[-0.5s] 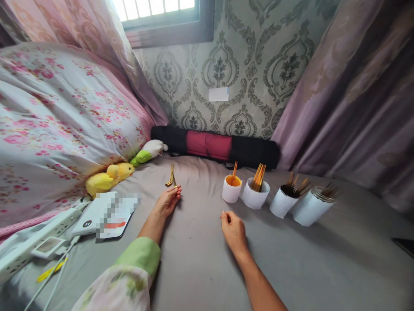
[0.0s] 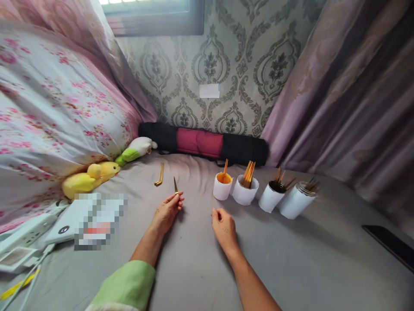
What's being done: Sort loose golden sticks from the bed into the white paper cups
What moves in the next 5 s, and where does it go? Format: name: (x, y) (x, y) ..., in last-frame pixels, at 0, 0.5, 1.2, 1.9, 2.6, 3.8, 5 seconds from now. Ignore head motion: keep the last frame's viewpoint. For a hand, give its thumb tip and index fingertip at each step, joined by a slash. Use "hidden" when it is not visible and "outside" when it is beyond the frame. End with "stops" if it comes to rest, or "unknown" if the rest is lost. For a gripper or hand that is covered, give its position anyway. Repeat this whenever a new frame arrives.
flat golden stick: (175, 186) (191, 193) (198, 196) (206, 195) (219, 205) stops
left hand: (181, 196)/(183, 193) (196, 207)/(198, 204) (206, 219)/(207, 212) (205, 227)/(211, 218) (209, 233)/(218, 226) (213, 230)/(219, 230) (212, 234)/(214, 226)
right hand: (215, 211)/(212, 216) (215, 210)/(212, 216) (214, 209)/(211, 215) (217, 206)/(211, 210) (224, 202)/(216, 207) (221, 205)/(217, 209) (218, 210)/(215, 211)

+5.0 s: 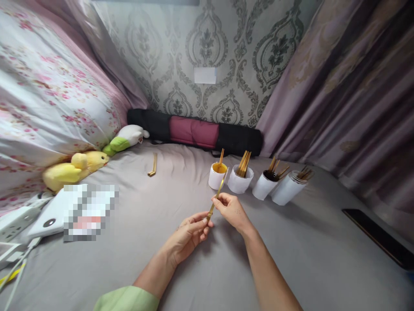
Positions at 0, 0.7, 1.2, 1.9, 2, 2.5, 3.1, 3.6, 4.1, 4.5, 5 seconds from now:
flat golden stick: (217, 195) (224, 200) (228, 203) (226, 203) (226, 203) (228, 193) (245, 165) (240, 156) (232, 159) (227, 160) (227, 160)
left hand: (209, 222)/(210, 214) (210, 225)/(214, 218) (211, 226)/(215, 220) (207, 219)/(209, 216) (206, 218)/(208, 217) (197, 211)/(201, 211) (194, 209)/(199, 209) stops
right hand: (214, 199)/(211, 200) (233, 187)/(228, 190) (250, 182)/(244, 185) (251, 183)/(246, 186) (251, 183)/(246, 186) (256, 174)/(253, 178) (272, 151)/(269, 157) (258, 139)/(254, 144) (242, 141)/(239, 145) (232, 143)/(229, 148) (230, 148)/(227, 152)

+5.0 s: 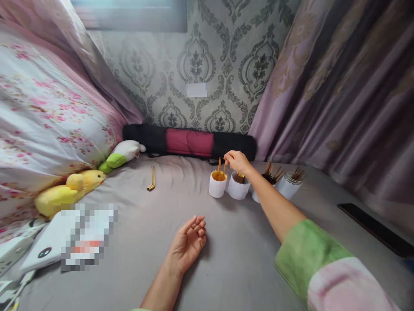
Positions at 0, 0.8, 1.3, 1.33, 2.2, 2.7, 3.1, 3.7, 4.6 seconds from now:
left hand: (197, 219)/(202, 218) (197, 218)/(202, 217) (198, 218)/(202, 218) (198, 218)/(202, 218) (198, 218)/(203, 218) (198, 218)/(202, 218) (197, 219)/(201, 218) (197, 224)/(197, 218) (197, 231)/(196, 220)
right hand: (226, 155)/(224, 160) (223, 159)/(221, 162) (222, 159)/(220, 162) (223, 159)/(220, 162) (223, 160)/(221, 165) (230, 164)/(226, 168) (234, 166)/(231, 170) (215, 199)/(210, 205) (216, 201)/(209, 208)

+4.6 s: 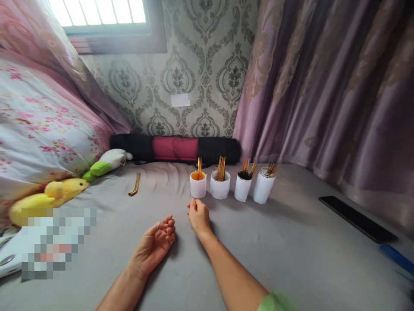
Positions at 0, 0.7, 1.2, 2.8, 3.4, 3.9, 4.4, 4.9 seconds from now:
left hand: (169, 228)/(170, 218) (165, 217)/(166, 213) (158, 201)/(155, 201) unknown

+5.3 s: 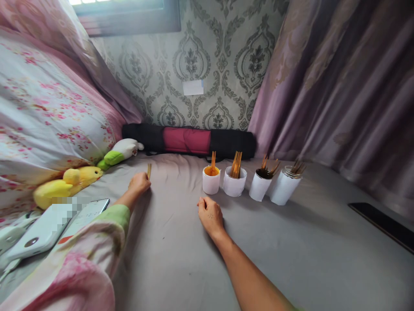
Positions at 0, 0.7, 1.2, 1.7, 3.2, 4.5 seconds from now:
flat golden stick: (149, 173) (149, 173) (149, 173) (149, 173) hidden (161, 176)

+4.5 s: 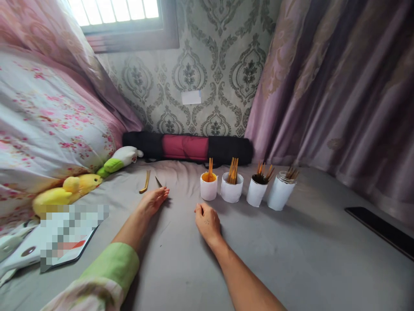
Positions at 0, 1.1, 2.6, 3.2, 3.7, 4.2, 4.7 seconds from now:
flat golden stick: (159, 183) (173, 194) (187, 193) (194, 192) (198, 201) (198, 201) (197, 206)
left hand: (165, 191)/(166, 187) (182, 205)/(183, 202) (188, 222)/(194, 215) (187, 224)/(195, 217) (184, 226)/(192, 219) (184, 227)/(192, 220) (184, 225)/(191, 223)
right hand: (199, 206)/(196, 212) (197, 205)/(195, 211) (196, 202)/(194, 207) (198, 197)/(194, 202) (197, 197)/(194, 204) (193, 202)/(193, 204) (195, 203)/(195, 206)

